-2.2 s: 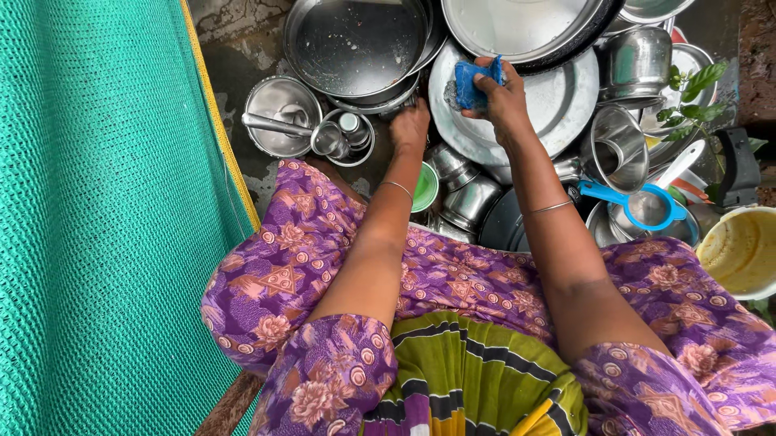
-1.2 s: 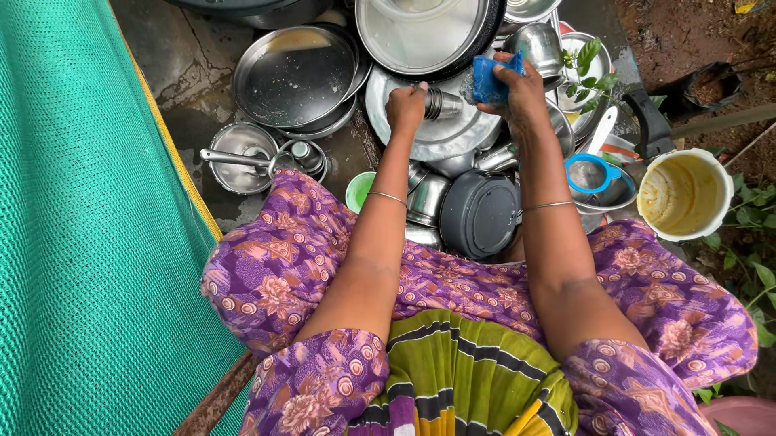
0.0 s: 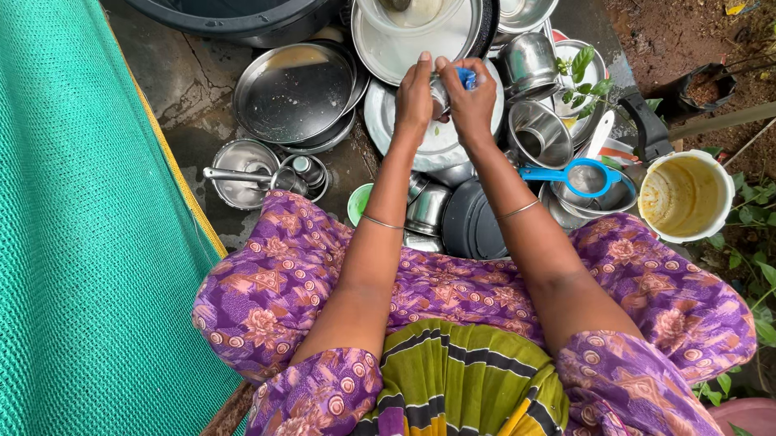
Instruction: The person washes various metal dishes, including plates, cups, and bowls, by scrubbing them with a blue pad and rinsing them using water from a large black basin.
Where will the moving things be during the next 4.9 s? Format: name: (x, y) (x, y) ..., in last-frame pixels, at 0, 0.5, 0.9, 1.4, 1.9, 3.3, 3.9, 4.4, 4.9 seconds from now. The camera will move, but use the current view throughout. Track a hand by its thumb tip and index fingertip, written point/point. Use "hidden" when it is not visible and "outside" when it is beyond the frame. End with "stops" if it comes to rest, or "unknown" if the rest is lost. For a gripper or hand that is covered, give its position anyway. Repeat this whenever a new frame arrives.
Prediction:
blue scrubbing pad with steel wool: (466, 79) (418, 143) (420, 106) (468, 71) (457, 90) (442, 106) (455, 102) (466, 98) (421, 107)
small steel cup: (439, 96) (412, 119) (397, 127) (377, 138) (357, 149) stops
small steel cup: hidden hidden hidden (417, 98) (424, 103) (420, 73) (445, 94) (439, 103) (368, 129)
left hand: (427, 54)/(436, 75) (443, 98)/(437, 113) (412, 76)/(414, 96) (365, 141)/(355, 143) (423, 107)/(414, 110) (402, 46)/(416, 64) (443, 70)/(441, 81) (432, 81)/(431, 94) (364, 106)/(353, 117)
right hand: (446, 62)/(453, 70) (419, 118)/(430, 96) (424, 97)/(430, 79) (467, 71)/(469, 47) (465, 97)/(454, 73) (424, 106)/(427, 103) (456, 69)/(457, 74) (451, 86)/(456, 70) (408, 86)/(425, 76)

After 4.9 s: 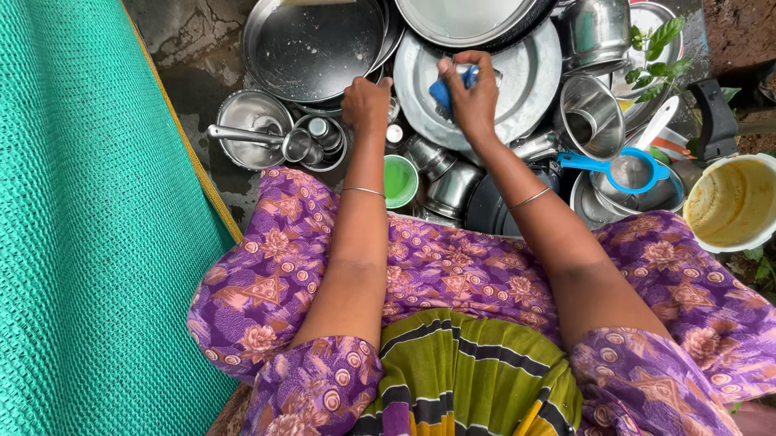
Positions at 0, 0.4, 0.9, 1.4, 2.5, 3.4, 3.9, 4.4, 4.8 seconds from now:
blue scrubbing pad with steel wool: (450, 88) (498, 61) (490, 72) (488, 52) (508, 81) (430, 90) (407, 161) hidden hidden
small steel cup: (444, 83) (444, 83) (450, 83) (460, 48) hidden (395, 87) (382, 110) (371, 130) (364, 144)
small steel cup: hidden hidden hidden hidden hidden hidden (448, 59) (448, 59) (445, 77)
left hand: (386, 81)/(373, 93) (385, 114)/(380, 109) (438, 72)/(432, 86) (438, 21)/(451, 40) (481, 41)/(469, 54) (388, 54)/(388, 69) (393, 104)/(379, 95) (389, 89)/(384, 89) (436, 75)/(429, 75)
right hand: (438, 64)/(457, 54) (488, 58)/(493, 29) (494, 40)/(493, 57) (454, 80)/(463, 35) (489, 55)/(478, 58) (425, 92)/(436, 57) (416, 162)/(404, 152) (394, 190)/(401, 192) (392, 188)/(392, 175)

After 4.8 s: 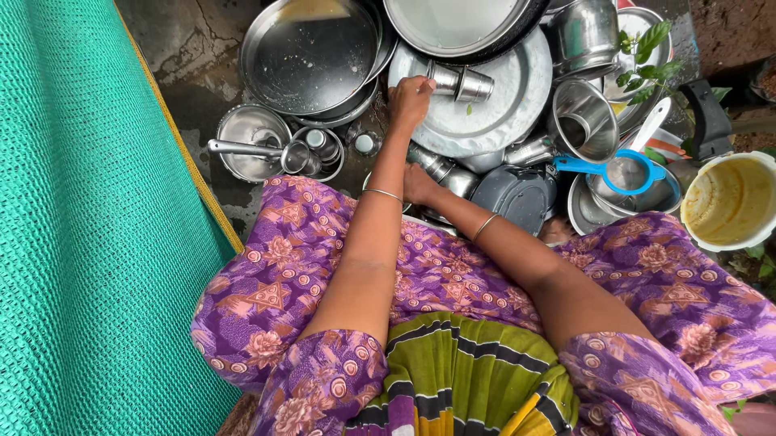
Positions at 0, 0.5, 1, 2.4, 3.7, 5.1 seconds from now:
blue scrubbing pad with steel wool: hidden hidden (448, 77) (466, 102) (493, 60) (490, 70)
small steel cup: (444, 80) (439, 93) (423, 85) (462, 89) (381, 106) (381, 106)
small steel cup: (473, 86) (473, 86) hidden hidden (445, 87) (457, 66)
left hand: (435, 77)/(428, 77) (436, 76)/(418, 80) (411, 61)/(417, 68) (463, 55)/(459, 78) (436, 78)/(421, 70) (471, 41)/(449, 58)
right hand: (393, 191)/(392, 178) (394, 185)/(393, 171) (448, 100)/(439, 67) (459, 88)/(478, 67) (483, 71)/(489, 38) (470, 54)/(477, 61)

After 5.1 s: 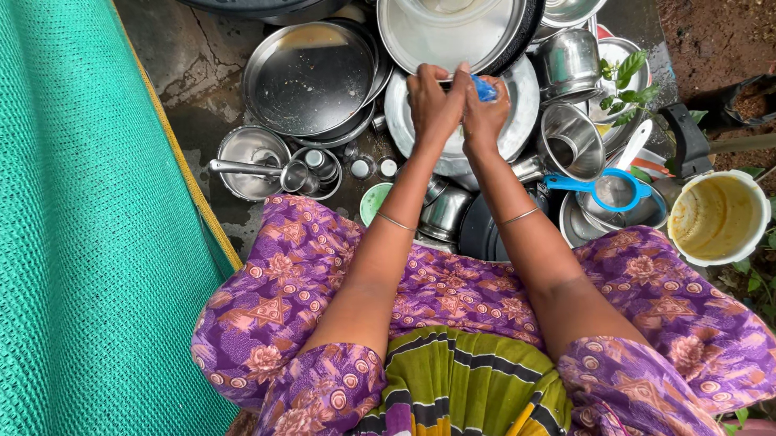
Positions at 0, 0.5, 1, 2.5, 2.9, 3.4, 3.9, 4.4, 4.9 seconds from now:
blue scrubbing pad with steel wool: (483, 90) (441, 145) (425, 109) (418, 134) (470, 98) (425, 110) (475, 73) (460, 87) (396, 163)
small steel cup: (450, 85) (416, 99) (387, 112) hidden (394, 158) stops
small steel cup: hidden (474, 101) (474, 101) (432, 117) (448, 93) (417, 92) (428, 92) (426, 78) (423, 60)
left hand: (463, 62)/(443, 78) (447, 92)/(438, 117) (383, 80)/(380, 101) (428, 88)/(424, 107) (432, 65)/(437, 81) (410, 65)/(418, 83) (426, 64)/(428, 69) (434, 57)/(438, 63) (413, 52)/(412, 53)
right hand: (463, 75)/(470, 82) (430, 123)/(440, 95) (420, 110)/(425, 83) (408, 133)/(424, 118) (444, 94)/(445, 95) (420, 104)/(435, 83) (457, 59)/(483, 45) (423, 100)/(441, 60) (386, 180)/(394, 150)

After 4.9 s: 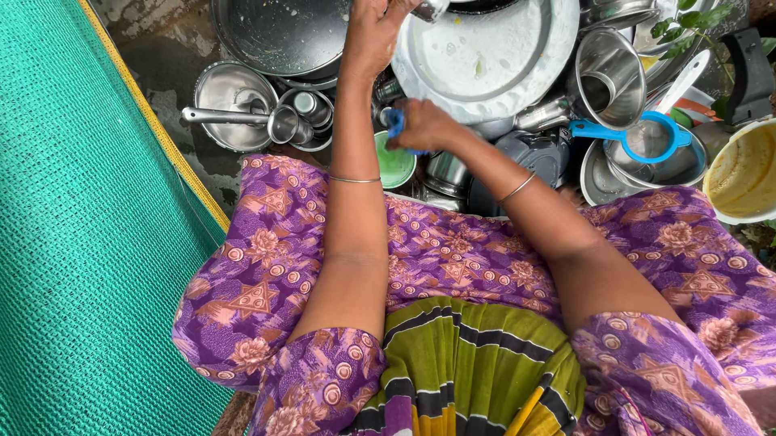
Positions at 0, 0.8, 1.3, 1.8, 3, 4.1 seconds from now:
blue scrubbing pad with steel wool: (399, 127) (398, 180) stops
small steel cup: (429, 8) outside outside outside outside outside
right hand: (388, 147)/(396, 112) outside outside outside outside outside

